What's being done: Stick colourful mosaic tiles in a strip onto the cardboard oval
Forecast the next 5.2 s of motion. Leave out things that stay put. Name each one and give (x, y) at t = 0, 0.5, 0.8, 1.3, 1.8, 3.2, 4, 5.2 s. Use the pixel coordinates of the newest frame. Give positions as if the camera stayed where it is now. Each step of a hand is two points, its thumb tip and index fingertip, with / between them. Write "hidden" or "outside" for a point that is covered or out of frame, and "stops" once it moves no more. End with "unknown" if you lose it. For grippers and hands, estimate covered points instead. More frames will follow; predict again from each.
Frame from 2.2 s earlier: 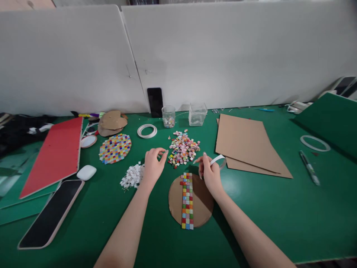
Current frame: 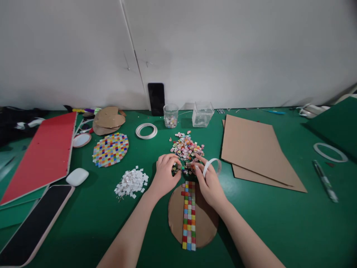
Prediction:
white double-sided tape roll: (212, 168) (221, 170) (223, 171) (223, 171) (222, 171) (216, 171) (215, 172) (214, 173)
small orange mosaic tile: hidden hidden hidden (176, 159) (177, 161) (193, 174) (195, 166) (194, 167)
left hand: (177, 170)/(180, 167) (178, 165)/(179, 163) (177, 161)/(178, 156) (176, 159)/(177, 154) (178, 160)/(173, 162) (192, 171)/(192, 163) (193, 168)/(196, 163) (189, 164)/(187, 175)
right hand: (196, 169)/(190, 164) (203, 165)/(194, 165) (206, 165)/(197, 165) (206, 166)/(197, 169) (205, 167)/(197, 171) (198, 169)/(193, 167) (199, 167)/(197, 177) (198, 169)/(199, 181)

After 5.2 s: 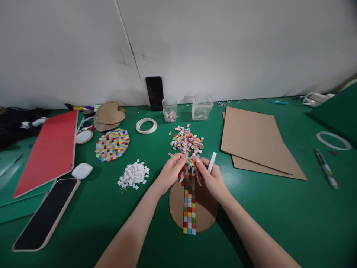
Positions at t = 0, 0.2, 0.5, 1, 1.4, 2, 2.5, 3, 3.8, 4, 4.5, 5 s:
white double-sided tape roll: (212, 163) (212, 163) (211, 162) (225, 157) (226, 155) (229, 157) (229, 157) (223, 157) (228, 156) stops
left hand: (187, 155)/(186, 166) (191, 158)/(188, 167) (184, 154)/(182, 164) (173, 149)/(172, 149) (165, 142)/(170, 139) (171, 146)/(173, 143) (174, 141)/(174, 139) (203, 151)/(202, 147) (175, 137)/(176, 141) (169, 139)/(174, 135) (173, 149)/(184, 141) (176, 142)/(184, 139)
right hand: (196, 159)/(198, 171) (196, 160)/(197, 171) (198, 159)/(195, 170) (212, 151)/(206, 160) (213, 148)/(206, 157) (212, 147)/(206, 156) (213, 147)/(206, 155) (204, 153)/(201, 164) (217, 147)/(207, 161) (216, 146)/(207, 160) stops

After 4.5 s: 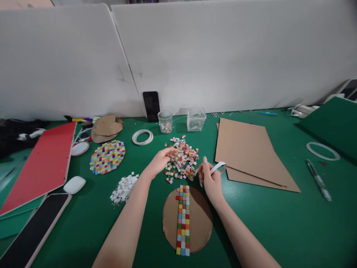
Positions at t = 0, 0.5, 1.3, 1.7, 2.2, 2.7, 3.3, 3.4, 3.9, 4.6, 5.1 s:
small mosaic tile: hidden hidden hidden hidden hidden hidden hidden hidden hidden (180, 156) (195, 163)
left hand: (168, 161)/(179, 153) (171, 154)/(179, 151) (170, 153)/(176, 151) (168, 160)/(177, 153) (166, 158)/(175, 151) (168, 159)/(178, 154) (170, 161)/(181, 160) (170, 162)/(181, 158) (180, 169)/(183, 165) (182, 156)/(180, 158) (195, 166)/(199, 162)
right hand: (205, 160)/(199, 173) (206, 160)/(200, 173) (207, 160)/(201, 174) (206, 160)/(201, 174) (205, 160)/(201, 174) (205, 160)/(200, 174) (204, 160)/(200, 174) (204, 160)/(200, 174) (205, 161)/(201, 175) (204, 160)/(201, 174) (195, 165)/(196, 176)

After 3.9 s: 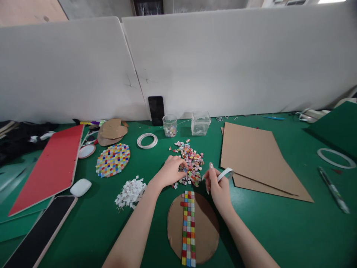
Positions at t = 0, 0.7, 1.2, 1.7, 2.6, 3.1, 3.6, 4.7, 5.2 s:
white double-sided tape roll: (225, 174) (225, 175) (218, 174) (219, 175) (227, 174) (227, 177) stops
small mosaic tile: hidden (185, 160) (201, 168) hidden hidden hidden hidden hidden hidden
left hand: (185, 173)/(188, 170) (187, 160)/(185, 162) (201, 172)/(205, 168) (201, 171)/(208, 169) (171, 152)/(172, 153) (189, 150)/(182, 143) (175, 145)/(177, 149) (188, 162)/(186, 163) (182, 156)/(179, 165)
right hand: (211, 166)/(207, 180) (210, 166)/(207, 180) (201, 170)/(202, 182) (200, 172)/(201, 183) (211, 166)/(207, 176) stops

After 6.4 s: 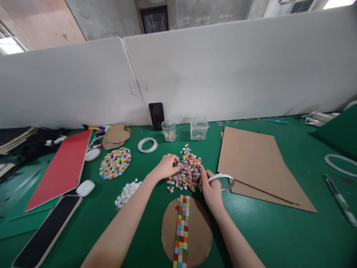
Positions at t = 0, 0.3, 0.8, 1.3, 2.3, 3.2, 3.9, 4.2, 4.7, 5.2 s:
left hand: (180, 167)/(179, 164) (180, 167)/(177, 167) (180, 169)/(178, 165) (179, 173)/(178, 172) (174, 163)/(176, 161) (181, 168)/(178, 172) (178, 161)/(174, 172) (182, 164)/(181, 174) (183, 171)/(180, 176) (177, 162)/(180, 168)

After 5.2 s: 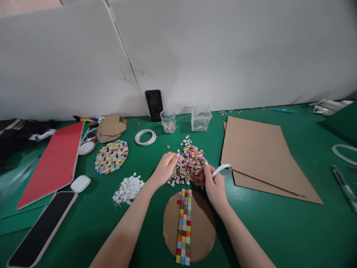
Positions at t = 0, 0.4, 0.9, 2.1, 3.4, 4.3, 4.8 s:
white double-sided tape roll: (222, 172) (218, 171) (216, 172) (213, 176) (188, 190) (197, 188) (205, 190)
small mosaic tile: hidden (188, 159) (196, 164) hidden (183, 188) (187, 190) (189, 194)
left hand: (178, 155)/(181, 162) (186, 159)/(190, 158) (197, 164)/(197, 171) (191, 168)/(186, 180) (181, 190)/(183, 201) (186, 196)/(188, 204) (186, 199)/(187, 209)
right hand: (206, 164)/(201, 176) (203, 166)/(199, 178) (198, 168)/(200, 182) (203, 168)/(197, 185) (185, 197)/(185, 214) (189, 192)/(186, 203) (191, 196)/(188, 208)

